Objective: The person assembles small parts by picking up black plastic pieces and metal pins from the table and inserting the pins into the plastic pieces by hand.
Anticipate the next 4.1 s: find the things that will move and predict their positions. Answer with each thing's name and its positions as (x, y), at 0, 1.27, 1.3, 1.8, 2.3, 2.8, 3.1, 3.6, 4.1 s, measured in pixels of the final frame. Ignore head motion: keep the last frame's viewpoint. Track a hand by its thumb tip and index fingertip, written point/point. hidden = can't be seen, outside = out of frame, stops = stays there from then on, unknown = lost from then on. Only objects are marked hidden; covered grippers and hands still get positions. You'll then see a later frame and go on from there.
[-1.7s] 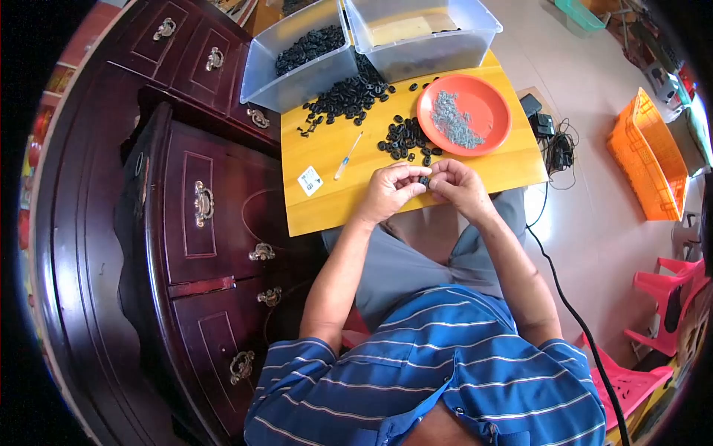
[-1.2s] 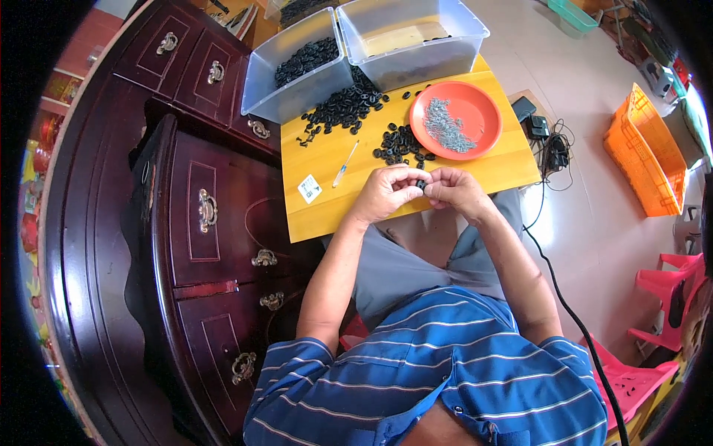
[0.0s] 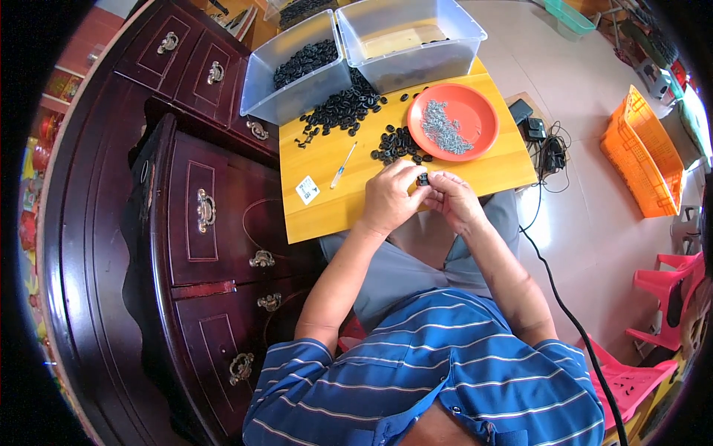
left hand: (427, 188)/(424, 170) (409, 190)/(410, 182) (407, 193)/(408, 186) (320, 102)/(310, 87) (397, 171)/(398, 162) (438, 144)/(438, 142) (443, 151)/(439, 150) (441, 151)/(438, 149) (438, 148)/(433, 148)
right hand: (434, 174)/(430, 178) (419, 182)/(419, 188) (417, 184)/(419, 190) (431, 170)/(433, 177) (438, 171)/(434, 170) (440, 173)/(436, 172) (440, 171)/(434, 170) stops

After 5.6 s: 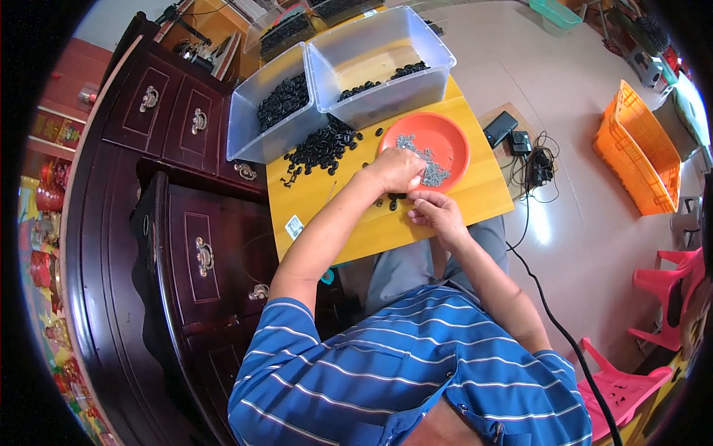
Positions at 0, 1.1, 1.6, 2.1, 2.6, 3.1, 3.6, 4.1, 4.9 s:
left hand: (414, 176)/(413, 175) (410, 203)/(408, 198) (402, 210)/(405, 205) (401, 209)/(400, 209) (397, 212)/(397, 215) (391, 213)/(390, 216) (386, 210)/(386, 214) (397, 192)/(395, 194) (366, 202)/(370, 207)
right hand: (418, 201)/(410, 196) (421, 201)/(415, 207) (412, 207)/(411, 207) (409, 208)/(409, 212) (406, 214)/(411, 214) (400, 210)/(403, 218) (394, 210)/(396, 217) (405, 190)/(404, 197) (431, 162)/(436, 165)

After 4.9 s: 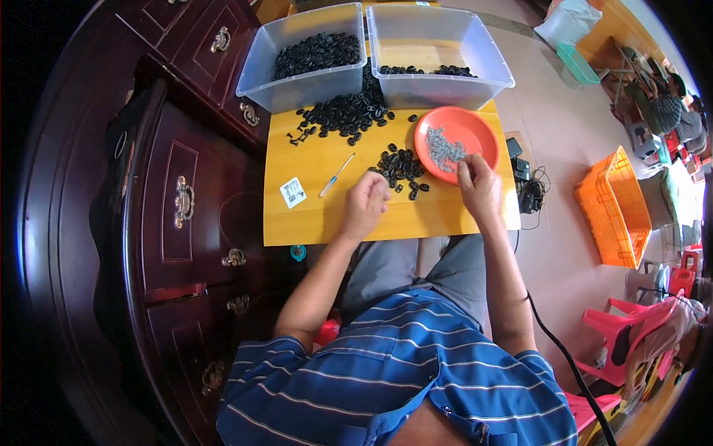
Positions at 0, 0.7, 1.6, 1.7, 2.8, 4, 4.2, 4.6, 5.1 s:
black oval plastic piece: hidden hidden (398, 181) (406, 187) (427, 203) (428, 205) (441, 198) stops
left hand: (386, 183)/(387, 190) (364, 189)/(365, 188) (356, 190)/(357, 186) (364, 192)/(366, 187) (422, 201)/(425, 189) (422, 205)/(426, 193) (405, 198)/(404, 186) (418, 197)/(411, 190) (414, 197)/(414, 192)
right hand: (463, 164)/(464, 168) (405, 191)/(408, 184) (399, 192)/(402, 184) (401, 194)/(404, 189) (434, 203)/(432, 200) (432, 206)/(430, 204) (444, 197)/(443, 196) stops

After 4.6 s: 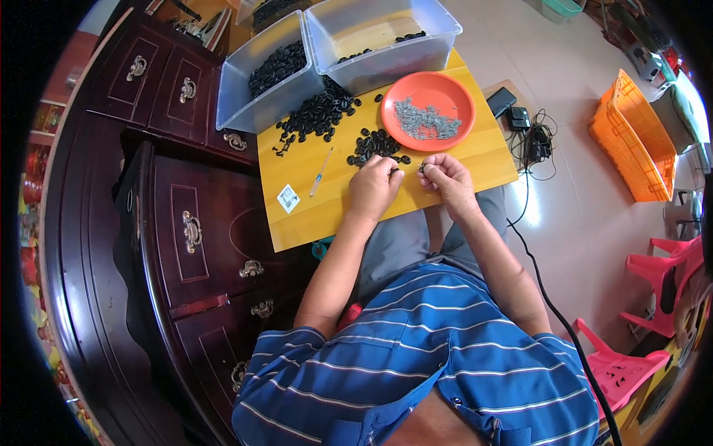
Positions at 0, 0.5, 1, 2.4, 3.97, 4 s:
black oval plastic piece: (394, 171) (396, 176) hidden (410, 173) stops
left hand: (402, 173)/(394, 169) (397, 175)/(397, 169) (442, 203)/(444, 197) (409, 184)/(412, 166) (415, 183)/(414, 168) (416, 182)/(415, 168)
right hand: (428, 166)/(427, 164) (425, 166)/(424, 164) (435, 159)/(433, 156) (425, 176)/(422, 171) stops

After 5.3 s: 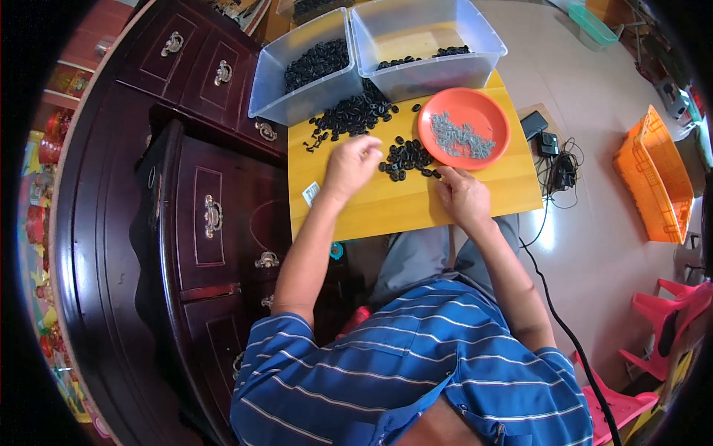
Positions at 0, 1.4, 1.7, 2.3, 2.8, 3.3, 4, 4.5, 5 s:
black oval plastic piece: (437, 174) (457, 184) (464, 183) hidden hidden hidden hidden hidden hidden
left hand: (378, 152)/(379, 144) (452, 181)/(450, 181) (459, 177)/(456, 176) (461, 156)/(461, 156) (458, 163)/(458, 163) (461, 180)/(459, 173) (463, 185)/(457, 181) (437, 178)/(436, 181) (438, 189)/(438, 187)
right hand: (442, 183)/(442, 173) (461, 181)/(459, 179) (467, 182)/(467, 181) (480, 178)/(478, 172) (478, 175)/(476, 172) (476, 178)/(476, 178) (478, 178)/(478, 178) (482, 184)/(481, 182) (452, 192)/(447, 193)

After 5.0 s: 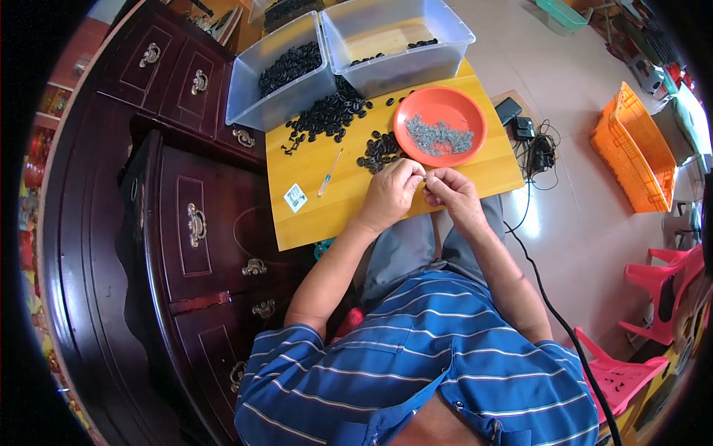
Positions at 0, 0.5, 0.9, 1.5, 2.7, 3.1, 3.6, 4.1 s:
small metal pin: (426, 177) (424, 179) (415, 182) (411, 184) (412, 187) (411, 188) (411, 187) hidden
left hand: (418, 176)/(418, 174) (418, 183)/(416, 178) (410, 181)/(408, 182) stops
right hand: (431, 178)/(427, 180) (429, 179)/(426, 186) (418, 183)/(418, 188) (423, 181)/(422, 180) (418, 187)/(416, 183) stops

